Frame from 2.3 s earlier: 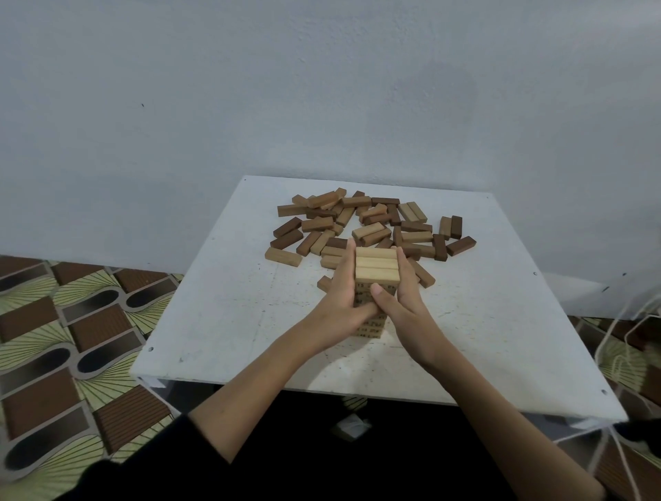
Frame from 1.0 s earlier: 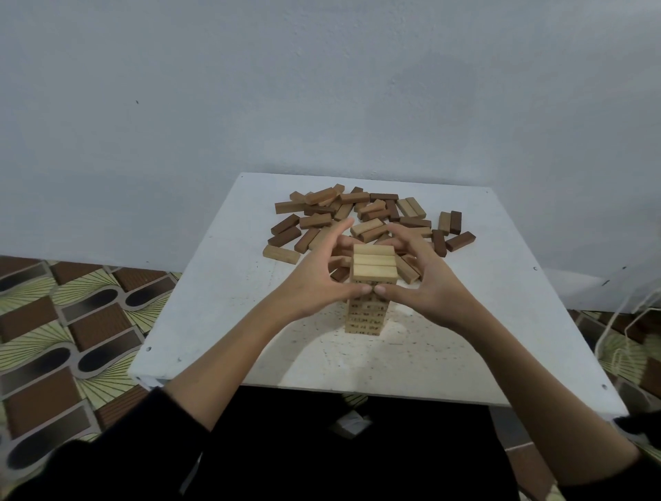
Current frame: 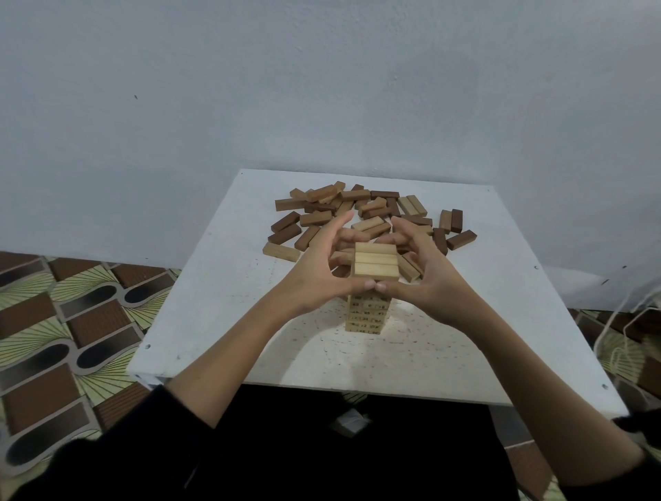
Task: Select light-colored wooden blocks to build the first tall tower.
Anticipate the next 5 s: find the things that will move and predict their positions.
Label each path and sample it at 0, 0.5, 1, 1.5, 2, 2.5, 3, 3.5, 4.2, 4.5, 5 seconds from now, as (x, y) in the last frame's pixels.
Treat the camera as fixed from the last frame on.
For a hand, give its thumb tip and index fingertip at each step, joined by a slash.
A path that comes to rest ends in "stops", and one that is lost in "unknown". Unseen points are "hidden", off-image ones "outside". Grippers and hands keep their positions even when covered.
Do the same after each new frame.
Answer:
left hand: (376, 285)/(355, 216) (368, 274)/(352, 228) (372, 270)/(355, 227) (334, 244)/(367, 245) (342, 250)/(378, 248) (336, 261)/(374, 254) (336, 266)/(370, 260) (325, 256)/(352, 262) (360, 336)/(356, 282) (362, 334)/(364, 280) (360, 334)/(369, 284)
right hand: (374, 284)/(387, 222) (371, 275)/(388, 232) (374, 271)/(391, 231) (411, 251)/(369, 244) (406, 249)/(376, 244) (407, 263)/(385, 253) (404, 272)/(384, 263) (418, 272)/(401, 273) (373, 324)/(377, 277) (371, 321)/(374, 276) (369, 335)/(371, 276)

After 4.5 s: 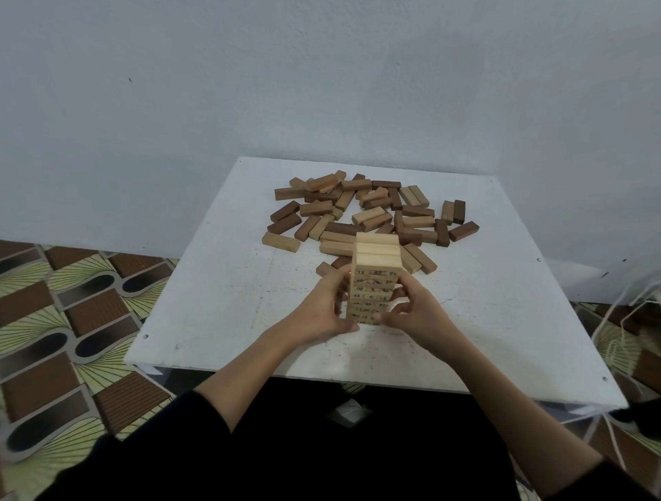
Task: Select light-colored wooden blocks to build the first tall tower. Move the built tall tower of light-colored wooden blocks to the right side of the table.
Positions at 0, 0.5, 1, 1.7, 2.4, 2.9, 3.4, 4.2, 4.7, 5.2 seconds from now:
tall tower of light wooden blocks: (374, 278) (375, 278) (375, 277) (391, 282) (506, 274) (525, 244) (522, 226) (528, 226) stops
left hand: (363, 325)/(366, 271) (361, 325)/(371, 275) (360, 326)/(369, 261) (377, 327)/(383, 267) (491, 311)/(482, 255) (514, 277)/(499, 226) (510, 257)/(501, 223) (460, 267)/(464, 244) (359, 280)/(340, 256) (345, 292)/(332, 254)
right hand: (372, 312)/(376, 267) (370, 326)/(372, 266) (365, 329)/(385, 254) (377, 330)/(399, 260) (479, 320)/(498, 259) (505, 289)/(520, 236) (503, 268)/(515, 220) (493, 302)/(507, 287) (375, 281)/(366, 264) (375, 274)/(355, 259)

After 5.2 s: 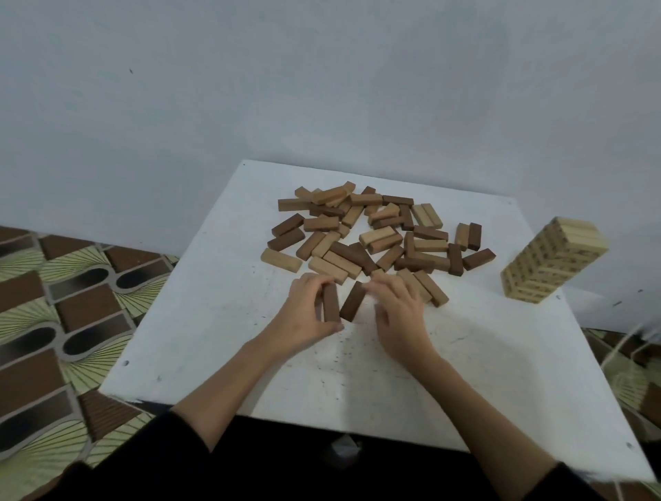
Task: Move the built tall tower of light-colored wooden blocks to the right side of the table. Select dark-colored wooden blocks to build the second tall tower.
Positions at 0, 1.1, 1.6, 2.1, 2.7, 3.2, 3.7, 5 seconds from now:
three brown blocks with a dark middle block: (351, 301) (367, 341) (367, 341) (369, 346) stops
three tan-brown wooden blocks: hidden hidden hidden hidden (311, 274) (315, 275) (295, 283) (297, 283)
left hand: (347, 324)/(336, 280) (371, 367)/(368, 296) (369, 370)/(366, 295) (284, 279)/(292, 259) (294, 288)/(297, 263) (303, 287)/(302, 253) (304, 308)/(290, 250) (295, 308)/(278, 251)
right hand: (381, 305)/(360, 287) (365, 366)/(374, 299) (363, 373)/(371, 298) (360, 279)/(351, 264) (327, 268)/(324, 260) (334, 272)/(323, 252) (301, 306)/(304, 243) (305, 303)/(305, 249)

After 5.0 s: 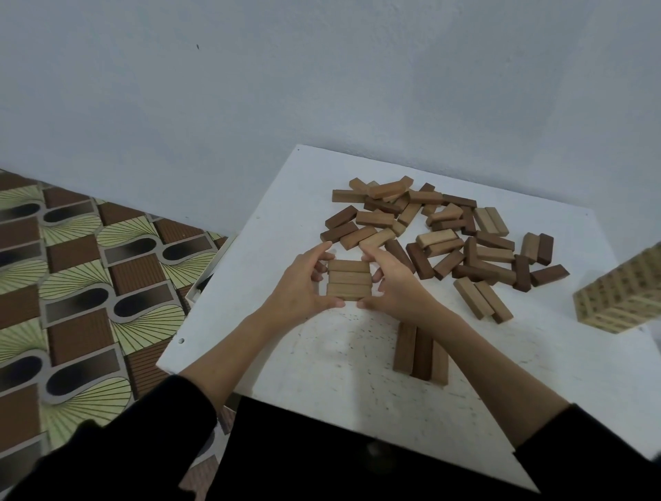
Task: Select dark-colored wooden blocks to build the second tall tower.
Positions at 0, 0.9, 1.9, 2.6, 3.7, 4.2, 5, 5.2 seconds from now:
three tan-brown wooden blocks: (349, 280) (349, 280) (419, 338) (417, 340) (416, 329) (416, 327) (417, 337) (417, 337)
left hand: (345, 305)/(333, 244) (340, 305)/(328, 241) (415, 375)/(411, 292) (424, 382)/(428, 297) (424, 363)/(400, 288) (419, 360)/(398, 289) (357, 279)/(369, 248) (373, 269)/(386, 229)
right hand: (355, 302)/(360, 244) (356, 304)/(359, 244) (430, 373)/(439, 301) (419, 377)/(431, 297) (422, 371)/(456, 308) (422, 369)/(454, 310) (436, 280)/(419, 263) (420, 273)/(399, 257)

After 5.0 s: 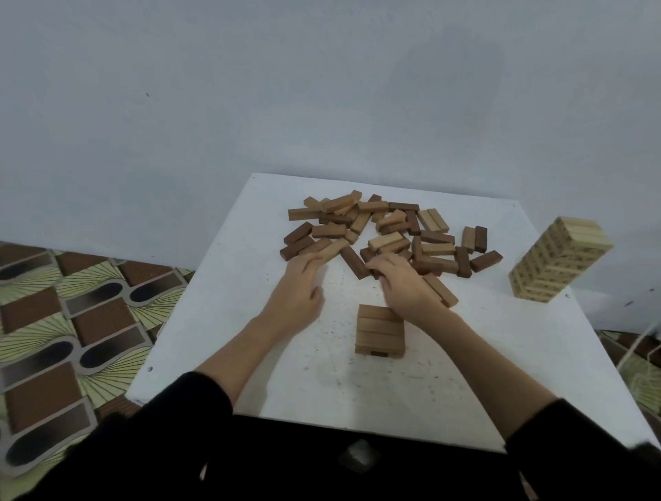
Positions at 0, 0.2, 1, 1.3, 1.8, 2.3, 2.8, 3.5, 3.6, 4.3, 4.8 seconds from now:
set of one tan and two dark wooden blocks: hidden hidden (337, 273) (337, 274) (339, 273) (381, 303) (381, 322) stops
left hand: (315, 285)/(323, 256) (330, 274)/(337, 237) (341, 297)/(331, 240) (339, 297)/(335, 239) (341, 296)/(333, 240) (384, 327)/(379, 254) (383, 357)/(382, 275) (379, 353)/(376, 273) (377, 352)/(375, 274) (381, 359)/(355, 284) (379, 358)/(355, 285)
right hand: (386, 276)/(370, 263) (373, 272)/(354, 260) (337, 297)/(340, 243) (337, 295)/(343, 242) (338, 293)/(343, 240) (377, 321)/(381, 255) (379, 352)/(381, 277) (373, 347)/(378, 277) (372, 348)/(378, 277) (368, 353)/(409, 290) (373, 358)/(404, 293)

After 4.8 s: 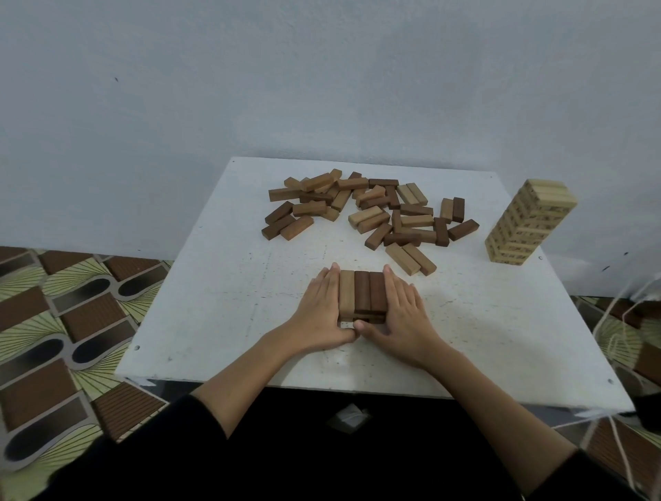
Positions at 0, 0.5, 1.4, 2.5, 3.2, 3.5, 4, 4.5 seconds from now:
three dark brown wooden blocks: (284, 222) (284, 222) (284, 238) (299, 253) stops
left hand: (362, 327)/(337, 259) (333, 301)/(310, 250) (284, 246)/(271, 210) (295, 268)/(277, 222) (294, 268)/(277, 225) stops
right hand: (354, 323)/(384, 264) (380, 253)/(395, 227) (316, 236)/(315, 210) (312, 265)/(312, 233) (311, 263)/(314, 238) (312, 263)/(315, 239) (311, 262)/(312, 233) (310, 264)/(312, 232)

